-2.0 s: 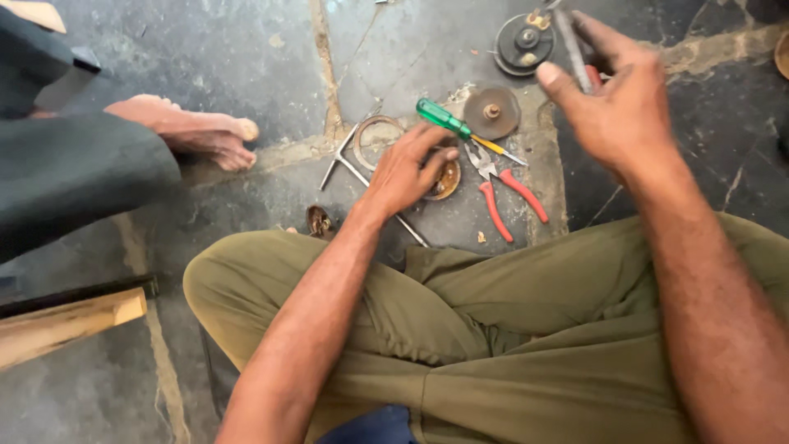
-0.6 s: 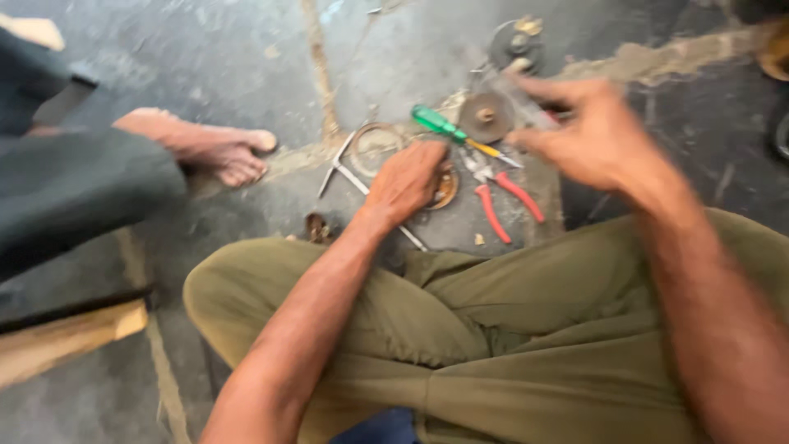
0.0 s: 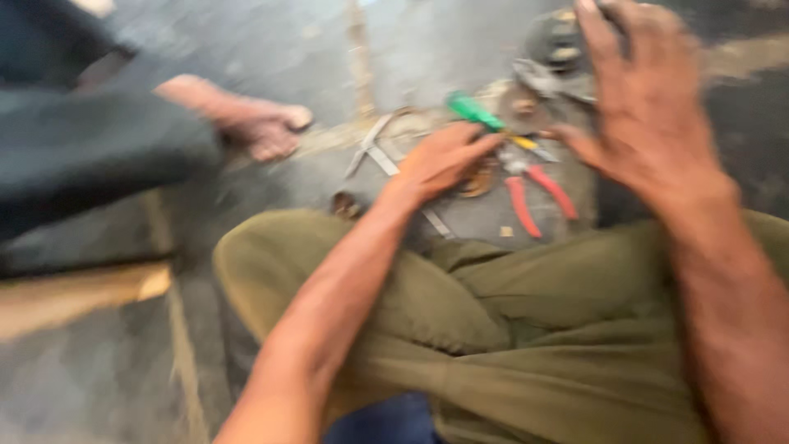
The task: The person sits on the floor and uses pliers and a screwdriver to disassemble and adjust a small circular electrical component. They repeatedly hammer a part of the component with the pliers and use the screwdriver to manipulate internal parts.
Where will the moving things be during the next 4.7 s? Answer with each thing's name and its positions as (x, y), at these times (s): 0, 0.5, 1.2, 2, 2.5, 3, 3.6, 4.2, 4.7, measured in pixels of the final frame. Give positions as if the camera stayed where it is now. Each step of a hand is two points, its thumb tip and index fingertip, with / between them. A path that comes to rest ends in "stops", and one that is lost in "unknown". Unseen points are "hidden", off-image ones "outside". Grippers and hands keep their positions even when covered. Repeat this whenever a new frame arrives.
round rusty component housing: (476, 176) (476, 176) (436, 89) (448, 99) (450, 110) (477, 91) (481, 137) (476, 159) (471, 149)
thin metal screwdriver rod: hidden (551, 139) (485, 113) (454, 141) (451, 161) (480, 139) (502, 153) (501, 149) (494, 143)
left hand: (472, 154)/(502, 135) (483, 108)/(471, 83) (394, 46)/(426, 52) (407, 37)/(432, 78) (411, 60)/(442, 84) (434, 54)/(476, 59) (479, 69)/(502, 126) (467, 71)/(506, 167) (467, 78)/(493, 131)
right hand: (564, 137)/(593, 20) (570, 131)/(590, 128) (512, 130)/(532, 119) (471, 175)/(460, 207) (460, 189)/(456, 220) (490, 171)/(489, 145) (528, 171)/(529, 158) (515, 155)/(547, 126) (512, 145)/(540, 126)

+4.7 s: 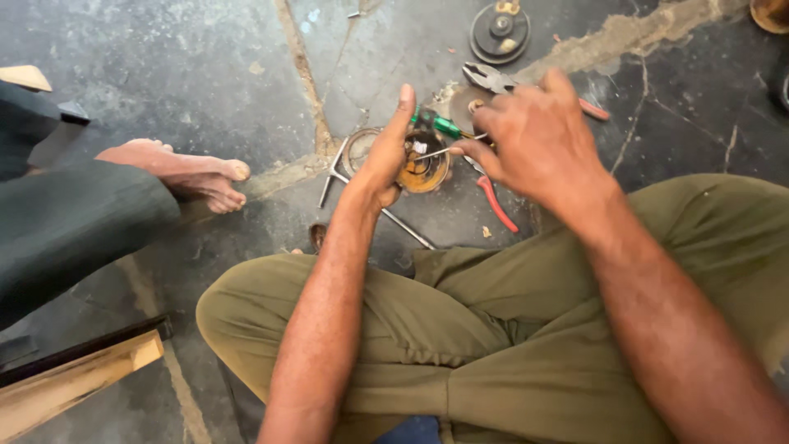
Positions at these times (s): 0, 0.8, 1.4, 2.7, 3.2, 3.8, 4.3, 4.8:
round rusty component housing: (422, 162) (390, 121) (415, 138) (408, 126) (400, 118) (417, 132) (429, 145) (428, 127)
thin metal screwdriver rod: (444, 150) (424, 129) (431, 146) (400, 136) (434, 136) (425, 145) (432, 157) (448, 136)
left hand: (403, 90)/(444, 135) (353, 77)/(395, 87) (368, 74)/(434, 102) (379, 106)/(419, 99) (361, 76)/(409, 76) (396, 96)/(422, 106) (412, 99)/(414, 117) (411, 91)/(422, 97)
right hand: (461, 149)/(485, 124) (478, 174)/(454, 138) (473, 178)/(455, 154) (423, 185)/(417, 142) (472, 158)/(465, 141) (471, 174)/(454, 155) (469, 182)/(461, 168) (476, 145)/(479, 132)

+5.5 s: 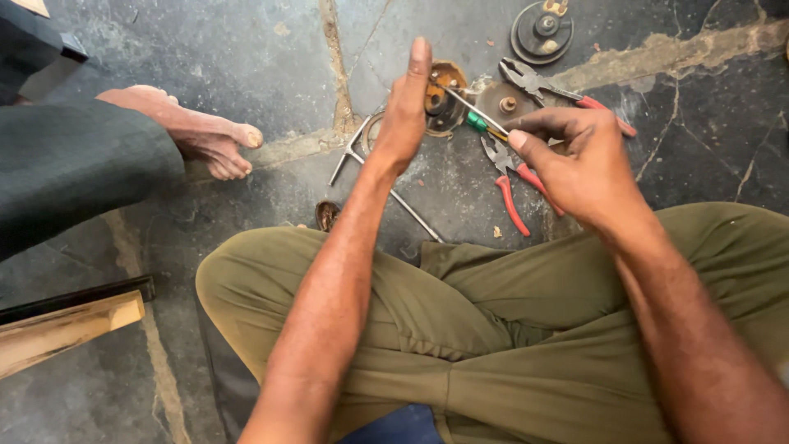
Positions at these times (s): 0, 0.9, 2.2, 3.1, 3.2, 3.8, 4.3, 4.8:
large pliers with one red grip: (545, 90) (545, 90) hidden (556, 86) (566, 91) (607, 64) (509, 106) (587, 98)
round rusty component housing: (441, 99) (432, 90) (472, 154) stops
thin metal screwdriver rod: (478, 112) (455, 85) (499, 104) hidden hidden (507, 108) (522, 130) (518, 119)
left hand: (419, 54)/(454, 98) (372, 55)/(453, 76) (490, 130)/(505, 110) (472, 131)/(491, 117) (474, 137)/(494, 119) (475, 131)/(485, 126) (471, 136)/(495, 121) (474, 139)/(491, 127)
right hand: (512, 139)/(509, 128) (488, 123)/(484, 114) (500, 121)/(508, 78) (558, 126)/(591, 90) (566, 126)/(599, 111) (580, 150)/(622, 62) (551, 174)/(543, 96) (563, 174)/(579, 106)

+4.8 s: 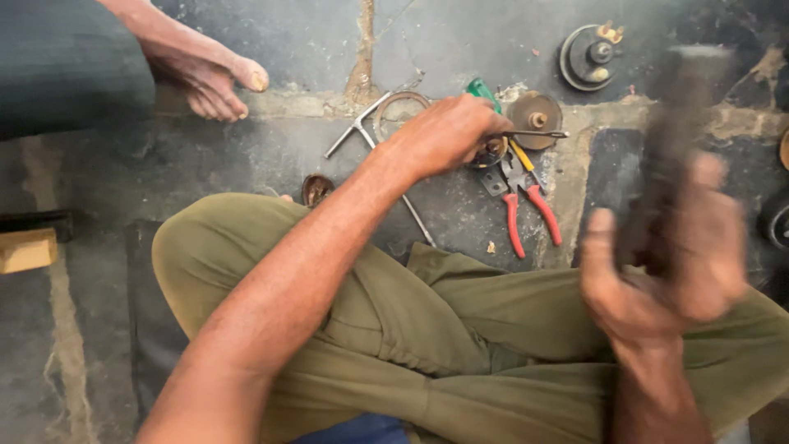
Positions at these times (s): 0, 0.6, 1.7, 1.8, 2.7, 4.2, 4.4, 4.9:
large pliers with one red grip: (672, 142) (562, 145) (610, 162) (571, 131) (561, 128) (573, 142) (610, 118) (596, 134)
thin metal screwdriver rod: (533, 133) (523, 132) (536, 114) (530, 109) (526, 122) (524, 123) (532, 126) (531, 136)
left hand: (482, 142)/(502, 133) (512, 150)/(526, 129) (512, 128)/(513, 123) (510, 129)/(513, 121) (503, 132)/(511, 125) (487, 137)/(510, 129) (499, 139)/(509, 128) (486, 156)/(511, 113)
right hand: (594, 207)/(654, 146) (563, 203)/(592, 135) (585, 191)/(637, 119) (576, 194)/(621, 122) (565, 201)/(607, 118) (562, 206)/(607, 136) (579, 172)/(623, 132) (576, 162)/(659, 83)

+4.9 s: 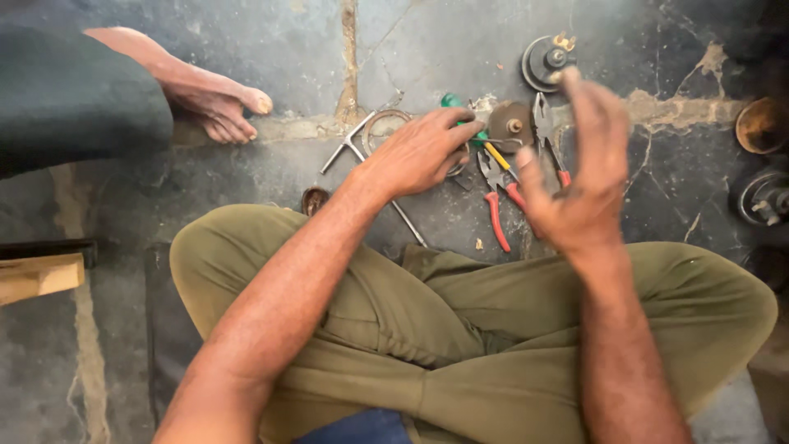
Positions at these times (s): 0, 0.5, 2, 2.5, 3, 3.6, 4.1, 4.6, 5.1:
round rusty component housing: (456, 160) (459, 152) (434, 151) (437, 84) (434, 55) (432, 55) (433, 63) (440, 74) (430, 59)
thin metal screwdriver rod: (499, 141) hidden (467, 166) (491, 97) (441, 115) (442, 107) (434, 121) (423, 124) (449, 119)
left hand: (463, 162)/(480, 123) (451, 184)/(455, 107) (436, 149)/(433, 113) (404, 73)/(428, 73) (384, 44)/(427, 47) (380, 49)/(418, 39) (386, 47)/(420, 48) (382, 59)/(442, 67) (378, 41)/(418, 38)
right hand: (527, 151)/(577, 78) (512, 172)/(513, 170) (495, 186)/(494, 189) (518, 155)/(518, 126) (479, 179)/(469, 137) (480, 176)/(471, 134) (470, 196)/(454, 147) (450, 166)/(445, 146) (487, 172)/(478, 137)

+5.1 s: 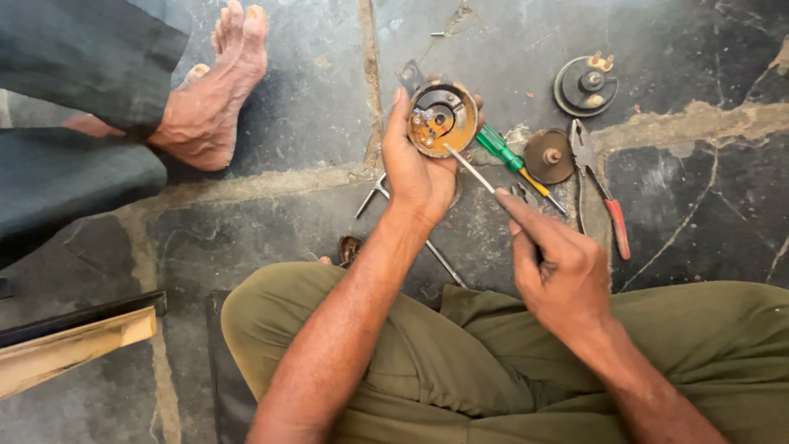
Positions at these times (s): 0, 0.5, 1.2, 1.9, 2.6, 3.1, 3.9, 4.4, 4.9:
round rusty component housing: (441, 120) (450, 121) (459, 126) (437, 129) (431, 132) (485, 162) (496, 162) (493, 182) (490, 200)
thin metal screwdriver rod: (472, 171) (470, 165) (473, 169) (453, 172) (455, 185) (527, 199) (517, 178) (546, 200) (538, 190)
left hand: (396, 92)/(438, 82) (405, 89)/(454, 78) (421, 99)/(461, 91) (396, 103)/(422, 103) (397, 102)/(438, 97) (488, 121)/(479, 140) (477, 157)/(491, 137) (475, 177)/(486, 170) (496, 180)/(514, 157)
right hand: (518, 225)/(505, 189) (520, 232)/(503, 191) (521, 240)/(501, 194) (486, 244)/(474, 194) (481, 224)/(480, 198) (551, 219)/(543, 197) (533, 195)/(540, 180) (534, 198)/(542, 182) (537, 173)/(538, 161)

